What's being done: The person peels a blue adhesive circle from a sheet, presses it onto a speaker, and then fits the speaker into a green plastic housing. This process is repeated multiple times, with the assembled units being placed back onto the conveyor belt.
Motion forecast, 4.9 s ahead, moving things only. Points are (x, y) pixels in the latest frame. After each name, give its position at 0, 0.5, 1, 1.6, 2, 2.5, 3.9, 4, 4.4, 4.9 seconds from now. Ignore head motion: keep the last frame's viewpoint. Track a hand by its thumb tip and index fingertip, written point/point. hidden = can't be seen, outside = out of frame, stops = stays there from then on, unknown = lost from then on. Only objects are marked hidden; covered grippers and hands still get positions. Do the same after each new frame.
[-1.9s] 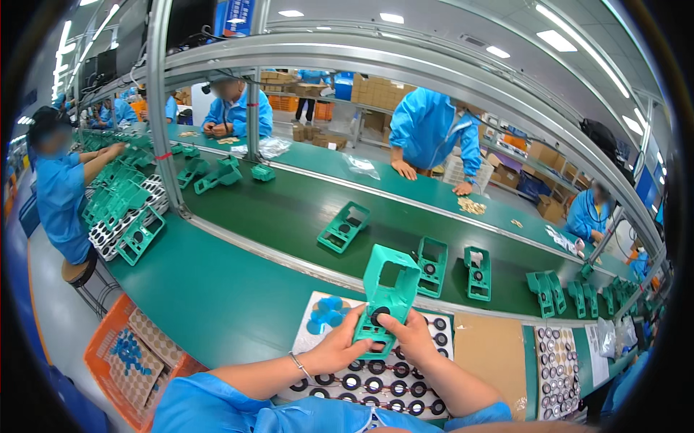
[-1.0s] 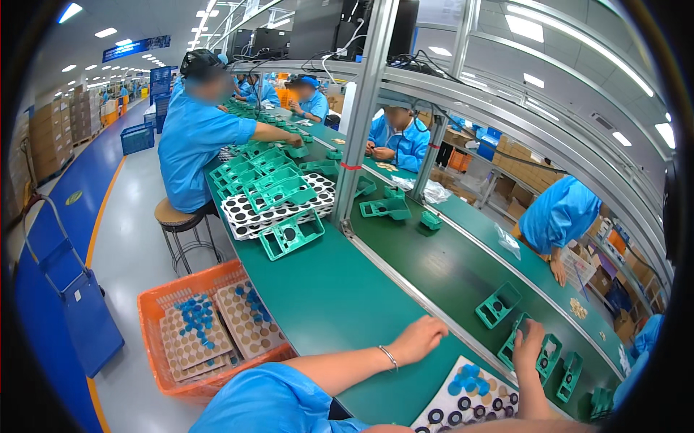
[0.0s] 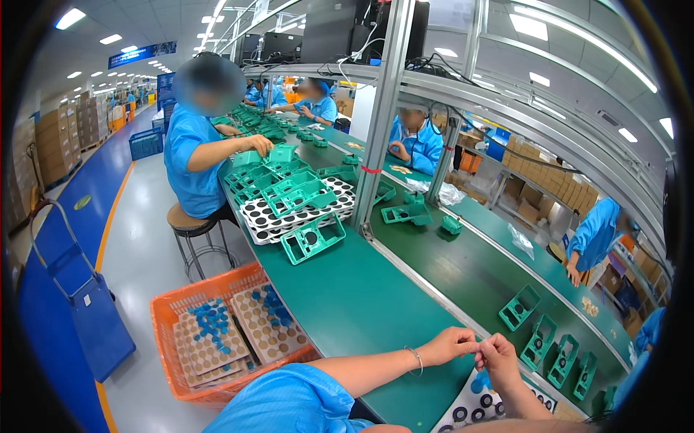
round black speaker: hidden hidden hidden hidden hidden (515, 392) (513, 396) (511, 396) (508, 398) (539, 374)
left hand: (478, 346)/(467, 351) (468, 326)/(464, 332) (461, 356)/(466, 355) (483, 405)/(490, 397) (499, 403)/(498, 399) (498, 400)/(499, 394) (499, 391)/(497, 393) (497, 393)/(495, 394) (497, 394)/(496, 394) (481, 384)/(478, 382)
right hand: (484, 343)/(484, 348) (514, 340)/(508, 342) (498, 409)/(497, 406) (493, 405)/(497, 400) (508, 394)/(507, 395) (516, 391)/(509, 399) (500, 408)/(512, 388) (498, 408)/(509, 389) (496, 407)/(506, 388) (536, 380)/(537, 363)

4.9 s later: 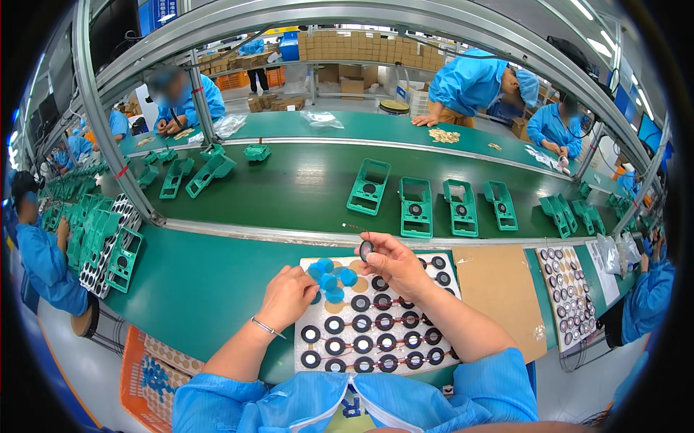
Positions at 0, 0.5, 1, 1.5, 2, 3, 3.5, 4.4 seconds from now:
green plastic housing: (369, 186) (369, 186) (382, 198) (351, 260) (346, 259) (350, 203) (360, 194) (360, 194)
round black speaker: (365, 250) (413, 213) (431, 215) (351, 267) (341, 267) (350, 206) (361, 196) (361, 196)
left hand: (316, 289)/(314, 288) (349, 204)/(341, 192) (373, 205)/(368, 208) (341, 295)/(335, 283) (341, 303)/(334, 290) (337, 217)/(330, 213) (336, 243)/(335, 228) (343, 282)/(347, 281)
right hand: (370, 257)/(362, 237) (412, 218)/(400, 204) (425, 225)/(407, 213) (361, 290)/(355, 270) (362, 290)/(351, 275) (391, 237)/(393, 232) (387, 263)/(387, 259) (359, 295)/(347, 269)

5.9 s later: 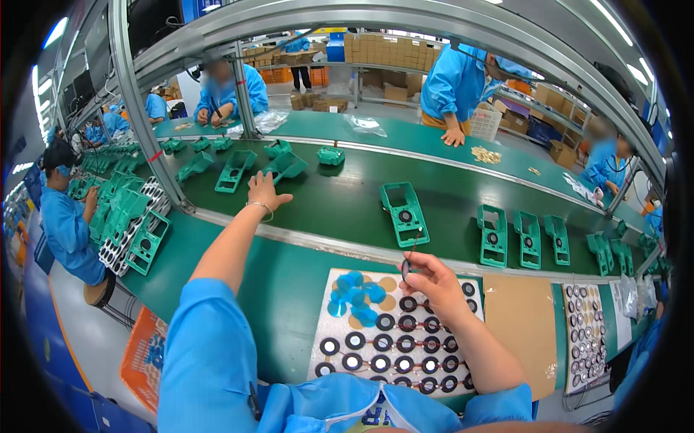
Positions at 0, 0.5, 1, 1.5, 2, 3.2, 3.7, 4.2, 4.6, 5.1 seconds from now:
green plastic housing: (284, 167) (288, 175) (376, 282) (361, 306) (340, 300) (355, 210) (375, 224) stops
round black speaker: (406, 271) (412, 236) (404, 289) (359, 315) (338, 312) (353, 210) (374, 226) stops
left hand: (289, 198)/(270, 172) (278, 187)/(269, 183) (346, 283)/(347, 273) (359, 310)/(355, 288) (358, 310)/(354, 290) (345, 203)/(347, 202) (379, 321)/(384, 316) (386, 318)/(387, 312) (395, 300)/(392, 302) (366, 298)/(369, 299)
right hand: (410, 278)/(406, 256) (414, 271)/(412, 257) (387, 303)/(387, 287) (378, 314)/(372, 300) (381, 315)/(369, 301) (409, 286)/(411, 280) (405, 310)/(404, 303) (411, 284)/(415, 270) (403, 291)/(395, 291) (400, 320)/(381, 318)

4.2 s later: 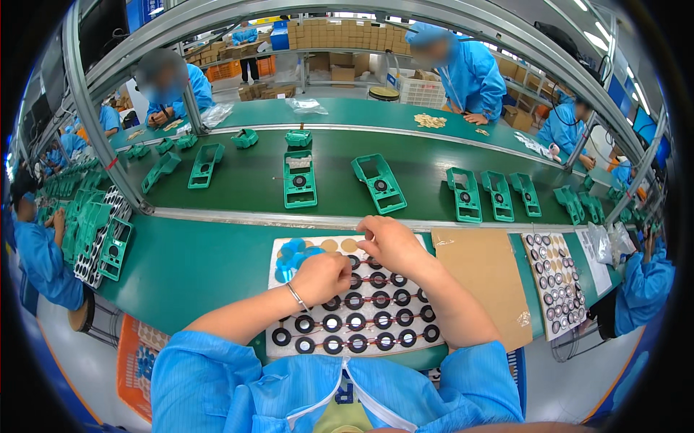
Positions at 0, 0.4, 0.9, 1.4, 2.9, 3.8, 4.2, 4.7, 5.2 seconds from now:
green plastic housing: (205, 166) (205, 166) (205, 166) (205, 166) (205, 166) (256, 160) (308, 226) (307, 232) (292, 225)
round black speaker: hidden (354, 266) (336, 274) (326, 255) (335, 228) (347, 206) (316, 237) (308, 244) (294, 237)
left hand: (344, 280)/(344, 274) (344, 258)/(342, 261) (312, 256)/(317, 258) (308, 256)/(315, 262) (235, 193)/(227, 183) (245, 168)/(245, 169) (301, 256)/(305, 243) (311, 268)/(315, 249) (301, 262)/(305, 244)
right hand: (361, 243)/(363, 230) (351, 249)/(346, 252) (350, 275)/(334, 277) (335, 272)/(322, 246) (347, 237)/(338, 217) (348, 228)/(349, 211) (329, 261)/(329, 239) (328, 263)/(322, 244) (331, 259)/(337, 229)

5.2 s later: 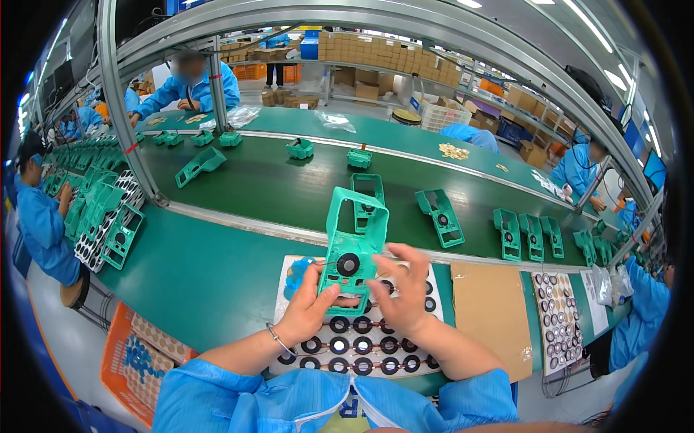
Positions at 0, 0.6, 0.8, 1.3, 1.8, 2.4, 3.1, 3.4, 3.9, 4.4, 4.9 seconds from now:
green plastic housing: (352, 252) (359, 241) (310, 195) (298, 197) stops
green plastic housing: (201, 166) (201, 166) (201, 166) (201, 166) (201, 166) (201, 166) (201, 166) (201, 166) (201, 166) (211, 166) (233, 176)
round black speaker: (348, 264) (355, 244) (308, 196) (297, 199) stops
round black speaker: hidden hidden hidden hidden (343, 287) (350, 282) (350, 272) (357, 259) stops
left hand: (336, 285)/(339, 266) (335, 254)/(338, 246) (300, 196)/(302, 197) (342, 304)/(344, 297) (338, 274)/(335, 280) (333, 283)/(337, 282) (326, 286)/(326, 293) (299, 281)/(298, 283) (225, 188)/(219, 176) (214, 187)/(207, 178) (233, 183)/(228, 184)
right hand: (368, 285)/(380, 257) (376, 256)/(371, 257) (378, 249)/(379, 247) (368, 263)/(371, 264) (367, 262)/(363, 265) (347, 299)/(346, 274) (354, 278)/(350, 259) (363, 263)/(359, 243) (360, 265)/(351, 252) (361, 266)/(358, 252) (364, 266)/(360, 252)

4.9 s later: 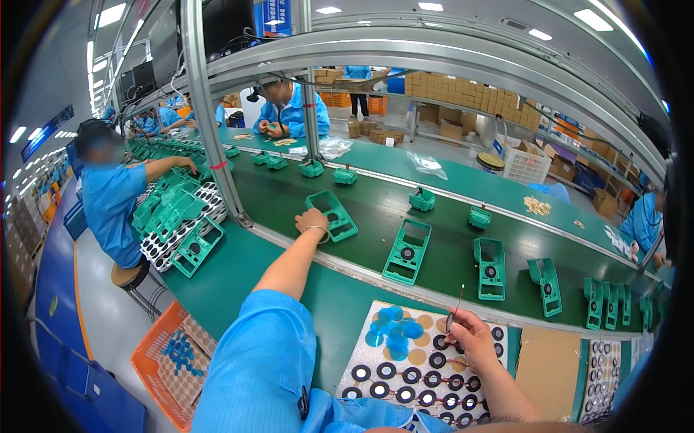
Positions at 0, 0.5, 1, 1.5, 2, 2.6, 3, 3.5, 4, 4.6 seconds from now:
green plastic housing: (331, 215) (383, 270) (454, 346) (455, 340) (452, 334) (458, 331) (472, 258) (487, 276) stops
round black speaker: (449, 323) (464, 325) (443, 345) (444, 343) (443, 341) (446, 337) (468, 261) (484, 278) stops
left hand: (323, 217)/(316, 217) (368, 265)/(373, 263) (425, 351)/(424, 328) (428, 356)/(425, 328) (425, 353)/(423, 325) (428, 343)/(427, 320) (461, 259)/(456, 246) (372, 313)/(376, 301) (379, 387)/(381, 382) (396, 338)/(394, 337)
right hand: (453, 327)/(450, 311) (465, 333)/(466, 319) (443, 358)/(448, 344) (441, 356)/(443, 342) (455, 343)/(475, 317) (448, 335)/(443, 324) (510, 323)/(517, 309) outside outside/(434, 425) (417, 359)/(407, 361)

